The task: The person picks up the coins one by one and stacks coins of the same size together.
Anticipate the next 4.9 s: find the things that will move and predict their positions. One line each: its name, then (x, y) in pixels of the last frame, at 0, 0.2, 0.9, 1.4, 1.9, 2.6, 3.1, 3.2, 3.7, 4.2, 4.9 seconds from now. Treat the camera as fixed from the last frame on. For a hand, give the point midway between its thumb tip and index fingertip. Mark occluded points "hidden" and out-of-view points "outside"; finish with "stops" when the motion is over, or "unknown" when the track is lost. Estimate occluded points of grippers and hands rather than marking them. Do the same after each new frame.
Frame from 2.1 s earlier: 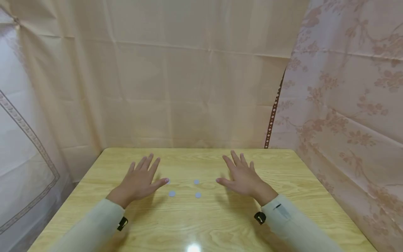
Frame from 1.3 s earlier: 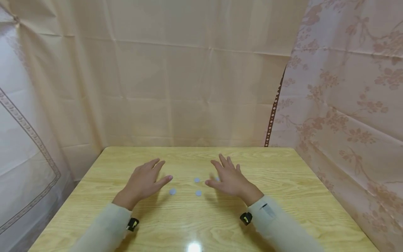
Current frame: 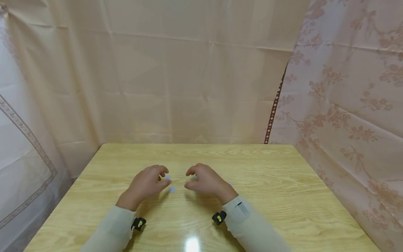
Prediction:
silver coin: (172, 190) (172, 190) (172, 190) (172, 190) (174, 191) (175, 191) (176, 193) (176, 193) (177, 193) (178, 192) (180, 191)
left hand: (170, 178) (170, 182) (169, 190) (172, 191) (172, 191) (174, 193) (175, 195) (175, 196) (175, 195) (177, 194) (179, 194)
right hand: (187, 180) (184, 182) (180, 189) (178, 191) (178, 191) (177, 191) (179, 193) stops

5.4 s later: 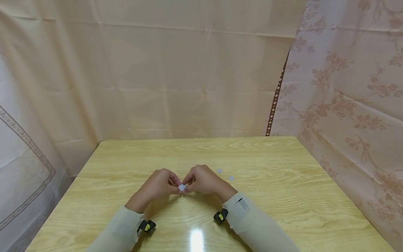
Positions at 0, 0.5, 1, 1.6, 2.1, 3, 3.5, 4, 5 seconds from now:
silver coin: (182, 188) (186, 189) (189, 193) (189, 197) (189, 202) stops
left hand: (181, 190) (186, 192) (188, 195) (188, 200) (188, 203) stops
right hand: (183, 190) (188, 192) (191, 196) (191, 200) (191, 203) stops

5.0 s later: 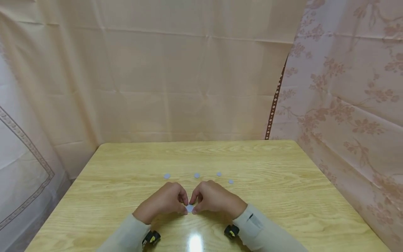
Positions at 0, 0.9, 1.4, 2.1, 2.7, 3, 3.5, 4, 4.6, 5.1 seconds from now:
left hand: (188, 210) (182, 188) (171, 165) (167, 162) (168, 169) (168, 170) (169, 173) (170, 176) stops

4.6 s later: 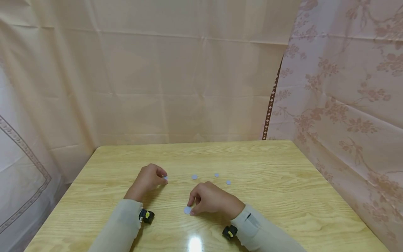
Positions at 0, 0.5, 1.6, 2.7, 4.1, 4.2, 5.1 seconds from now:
silver coin: (165, 178) (165, 178) (166, 179) (165, 175) (176, 190) (178, 191) (180, 198)
left hand: (168, 180) (167, 179) (166, 181) (166, 176) (178, 193) (179, 194) (181, 199)

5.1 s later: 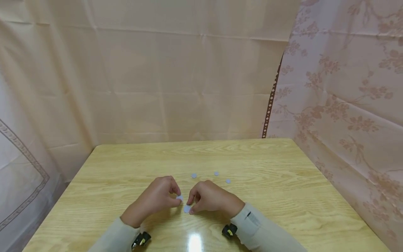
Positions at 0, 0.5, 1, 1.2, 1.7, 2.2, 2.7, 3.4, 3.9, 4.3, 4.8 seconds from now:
silver coin: (179, 198) (181, 204) (184, 207) (184, 208) (185, 209) (184, 209) (184, 209) (184, 209) (185, 209) (185, 209) (186, 206)
left hand: (180, 199) (182, 204) (183, 207) (183, 208) (185, 211) (184, 211) (183, 210) (183, 210) (185, 211) (185, 212) (186, 208)

